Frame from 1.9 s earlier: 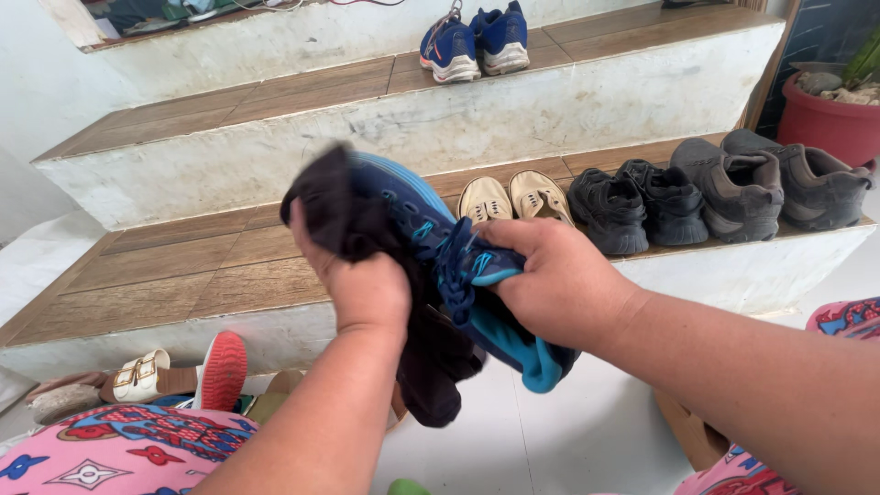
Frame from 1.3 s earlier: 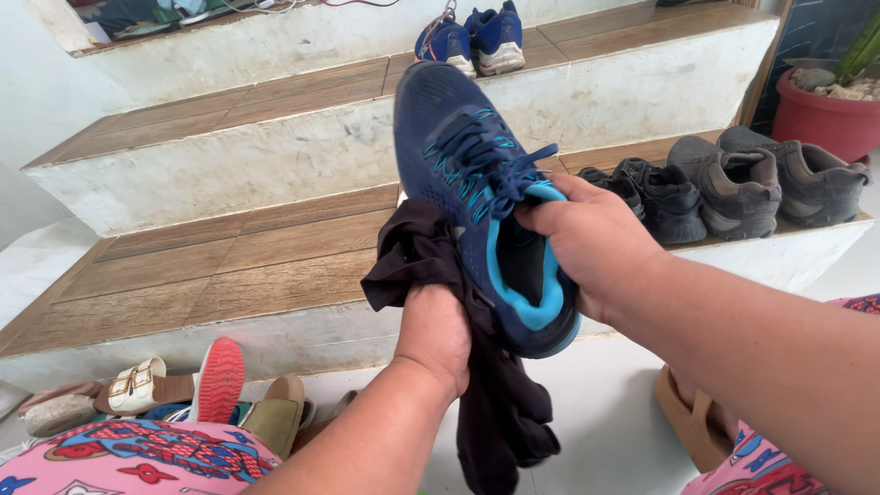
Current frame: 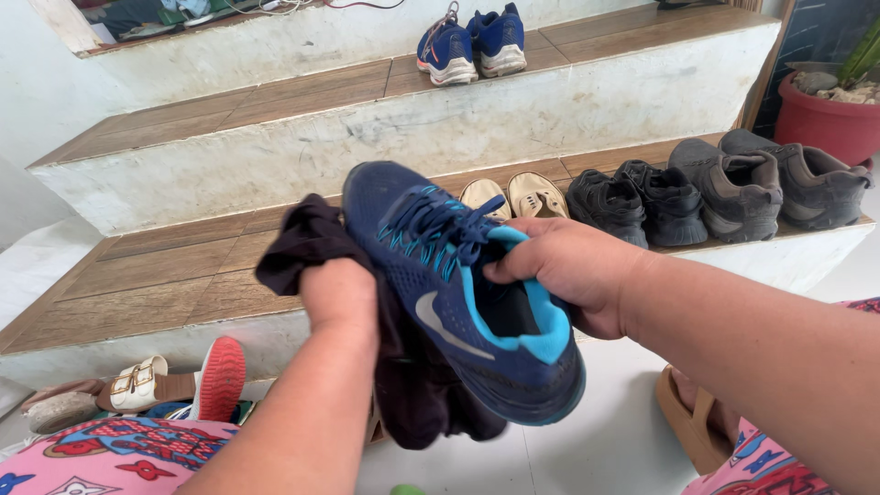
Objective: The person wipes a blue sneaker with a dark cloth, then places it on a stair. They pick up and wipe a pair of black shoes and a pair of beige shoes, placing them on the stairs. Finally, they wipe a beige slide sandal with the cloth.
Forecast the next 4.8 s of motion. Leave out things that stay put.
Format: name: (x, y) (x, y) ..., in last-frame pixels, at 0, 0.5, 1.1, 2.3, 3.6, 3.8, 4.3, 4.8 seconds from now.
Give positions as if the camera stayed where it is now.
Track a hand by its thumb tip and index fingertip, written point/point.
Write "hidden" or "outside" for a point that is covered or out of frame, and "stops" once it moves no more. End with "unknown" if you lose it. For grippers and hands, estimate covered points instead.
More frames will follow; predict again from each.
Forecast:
navy sneaker with turquoise lining: (461, 286) (457, 280) (510, 276) (496, 242) (495, 225) (535, 197) (489, 230) (475, 231)
dark cloth: (392, 337) (397, 332) (419, 325) (455, 352) (455, 327) (491, 351) (442, 324) (427, 297)
left hand: (336, 245)/(358, 243) (358, 250)/(378, 247) (358, 231)/(374, 223) (431, 248)/(426, 269) (439, 228)/(440, 218) (484, 240)/(496, 234) (417, 218)/(415, 216) (421, 201)/(417, 188)
right hand: (486, 266)/(473, 255) (489, 266)/(471, 252) (519, 254)/(509, 246) (526, 213)/(507, 219) (525, 212)/(512, 191) (564, 179)/(557, 159) (519, 225)/(504, 201) (500, 247)/(490, 203)

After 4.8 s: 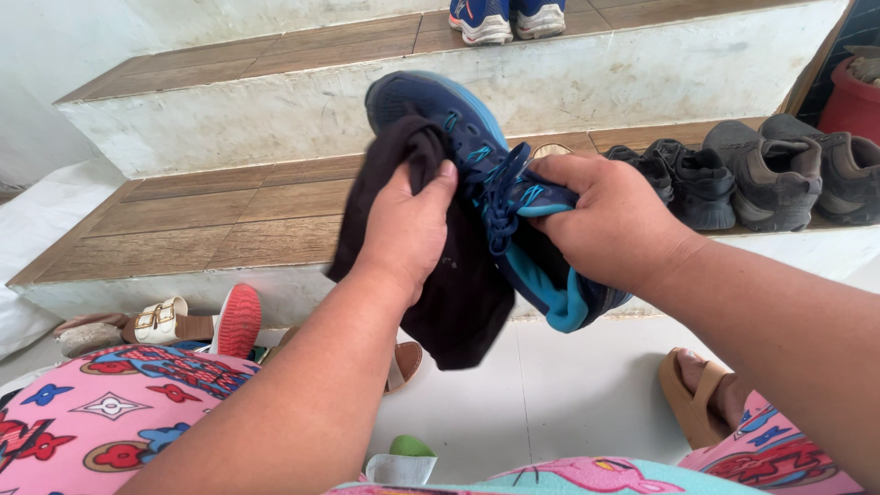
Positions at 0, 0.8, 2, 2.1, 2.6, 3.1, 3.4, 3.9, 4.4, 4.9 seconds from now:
navy sneaker with turquoise lining: (502, 197) (512, 206) (525, 201) (530, 202) (561, 216) (546, 219) (573, 223) (586, 205) (540, 218) (576, 159)
dark cloth: (447, 261) (450, 275) (465, 277) (463, 276) (504, 315) (460, 262) (497, 285) (516, 294) (452, 259) (522, 329)
left hand: (449, 162)/(444, 150) (454, 175)/(456, 174) (442, 175)/(432, 154) (432, 173)/(426, 154) (502, 204)/(504, 181) (440, 151)/(438, 154) (504, 172)/(512, 169) (530, 187)/(529, 183) (429, 154)/(426, 154) (517, 203)/(526, 194)
right hand: (526, 215)/(520, 169) (560, 219)/(538, 179) (546, 197)/(530, 176) (555, 187)/(543, 173) (587, 182)/(574, 172) (591, 197)/(577, 180) (597, 188)/(584, 190) (603, 165)/(578, 168) (583, 190)/(563, 203) (607, 158)/(604, 131)

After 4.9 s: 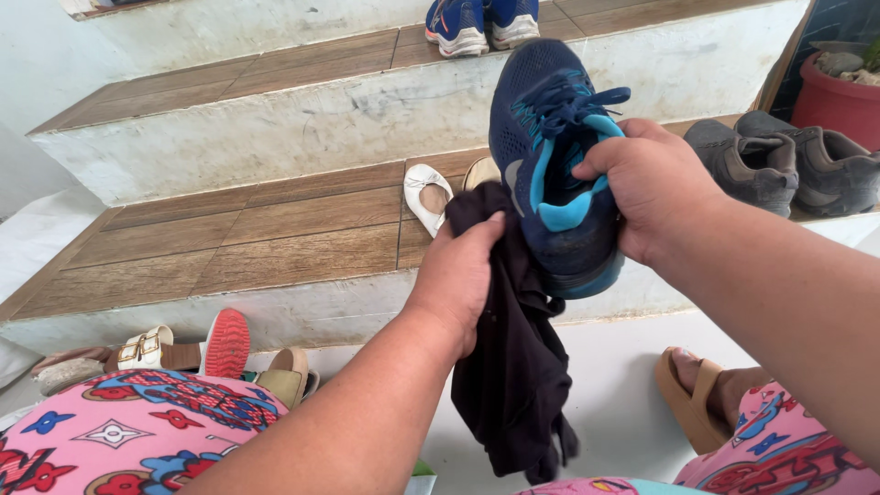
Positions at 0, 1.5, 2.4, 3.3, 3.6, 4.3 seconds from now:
navy sneaker with turquoise lining: (554, 165) (435, 220) (377, 190) (352, 186) stops
dark cloth: (509, 337) (444, 361) (368, 305) (372, 281) (385, 283) (395, 275)
left hand: (498, 212)/(507, 201) (425, 221)/(407, 241) (347, 188)/(345, 193) (320, 217)/(328, 217) (335, 233)/(335, 239) (354, 221)/(359, 224)
right hand: (584, 164)/(581, 136) (471, 318)/(477, 251) (389, 249)/(404, 204) (366, 214)/(371, 187) (366, 224)/(370, 197) (379, 226)/(372, 200)

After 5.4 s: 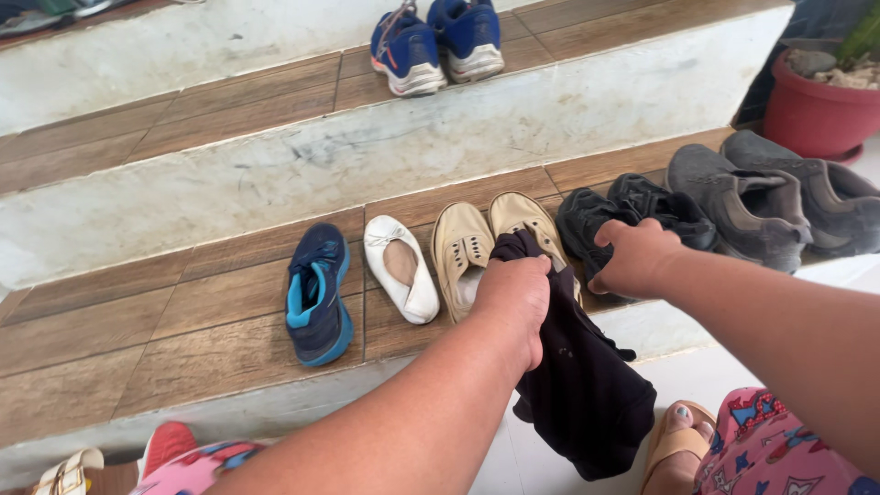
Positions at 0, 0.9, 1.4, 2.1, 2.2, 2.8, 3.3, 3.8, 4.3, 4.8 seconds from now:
dark cloth: (577, 364) (603, 339) (584, 350) (574, 353) (576, 359) (521, 419) (558, 342) (572, 183) (550, 198) (557, 196)
pair of black sneakers: (633, 227) (608, 232) (616, 242) (583, 184) (577, 183) (529, 175) (575, 101) outside (555, 32) (551, 45)
left hand: (545, 256)/(524, 261) (572, 240)/(546, 263) (555, 249)/(533, 268) (532, 230)/(510, 254) (528, 230)/(502, 256) (482, 277)/(460, 286) (534, 192)/(516, 212) (545, 32)/(510, 62) (532, 91)/(507, 115) (537, 93)/(509, 113)
right hand: (592, 292)/(603, 239) (618, 286)/(620, 246) (613, 288)/(622, 257) (601, 249)/(622, 212) (599, 254)/(621, 210) (560, 293)/(583, 232) (584, 175)/(619, 136) (572, 29)/outside (550, 87)/(568, 56) (551, 90)/(568, 65)

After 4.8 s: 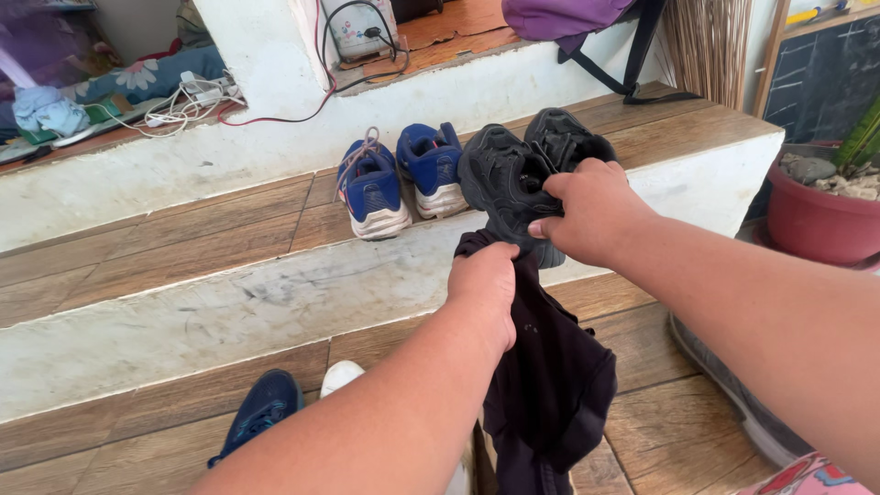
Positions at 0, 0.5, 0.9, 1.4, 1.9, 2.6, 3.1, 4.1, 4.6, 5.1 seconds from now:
dark cloth: (547, 368) (560, 337) (547, 318) (537, 296) (534, 296) (599, 352) (671, 409) (691, 441) (669, 427) (696, 356)
pair of black sneakers: (533, 176) (553, 151) (526, 149) (498, 142) (518, 151) stops
pair of grey-brown shoes: (736, 392) (736, 392) (736, 392) (736, 392) (736, 392) (736, 392) (736, 392) (806, 346) (786, 340) (776, 159)
left hand: (515, 246)/(487, 255) (538, 219)/(503, 226) (521, 201)/(490, 203) (508, 188)/(486, 190) (509, 188)/(473, 192) (584, 251)/(571, 251) (711, 319)/(694, 311) (743, 356)/(727, 347) (699, 330)/(676, 324) (709, 235)/(681, 230)
right hand: (534, 234)/(554, 202) (540, 201)/(557, 168) (506, 193)/(512, 160) (500, 175)/(497, 142) (540, 180)/(573, 142) (584, 250)/(595, 201) (735, 340)/(728, 295) (800, 445)/(793, 403) (725, 344)/(764, 326) (711, 236)/(754, 212)

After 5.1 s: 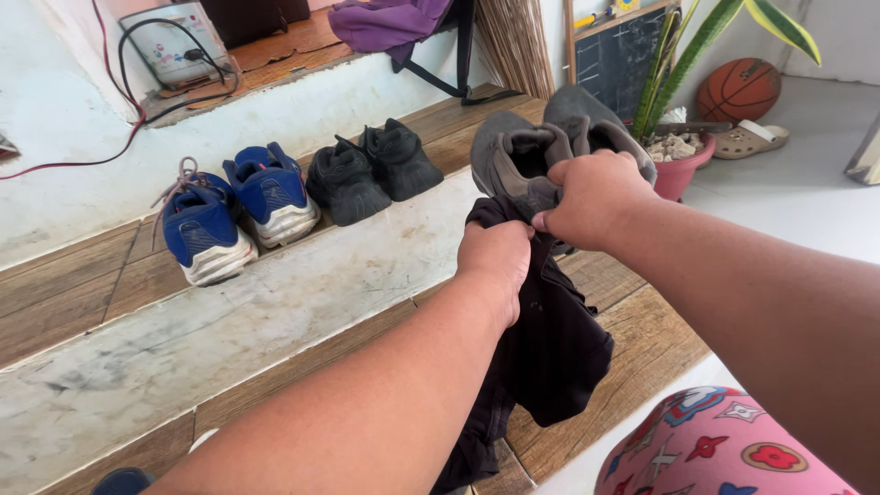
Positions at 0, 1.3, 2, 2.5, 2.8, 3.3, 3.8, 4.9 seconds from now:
dark cloth: (543, 337) (512, 254) (496, 254) (466, 306) (416, 398) (485, 413) (489, 462) (441, 447)
pair of grey-brown shoes: (557, 154) (471, 122) (463, 119) (481, 129) stops
pair of beige canvas shoes: (391, 484) (391, 484) (391, 484) (391, 484) (391, 484) (391, 484) (377, 467) (208, 410)
left hand: (527, 227)/(512, 226) (490, 184)/(458, 171) (478, 192)/(448, 179) (421, 245)/(412, 244) (373, 320)/(384, 317) (374, 489)/(349, 454) outside/(326, 476) (89, 415)/(65, 398)
right hand: (537, 227)/(565, 199) (471, 167)/(483, 141) (464, 147)/(465, 107) (414, 213)/(402, 183) (386, 343)/(335, 308) (439, 400)/(407, 347) (429, 440)/(423, 394) (174, 368)/(223, 369)

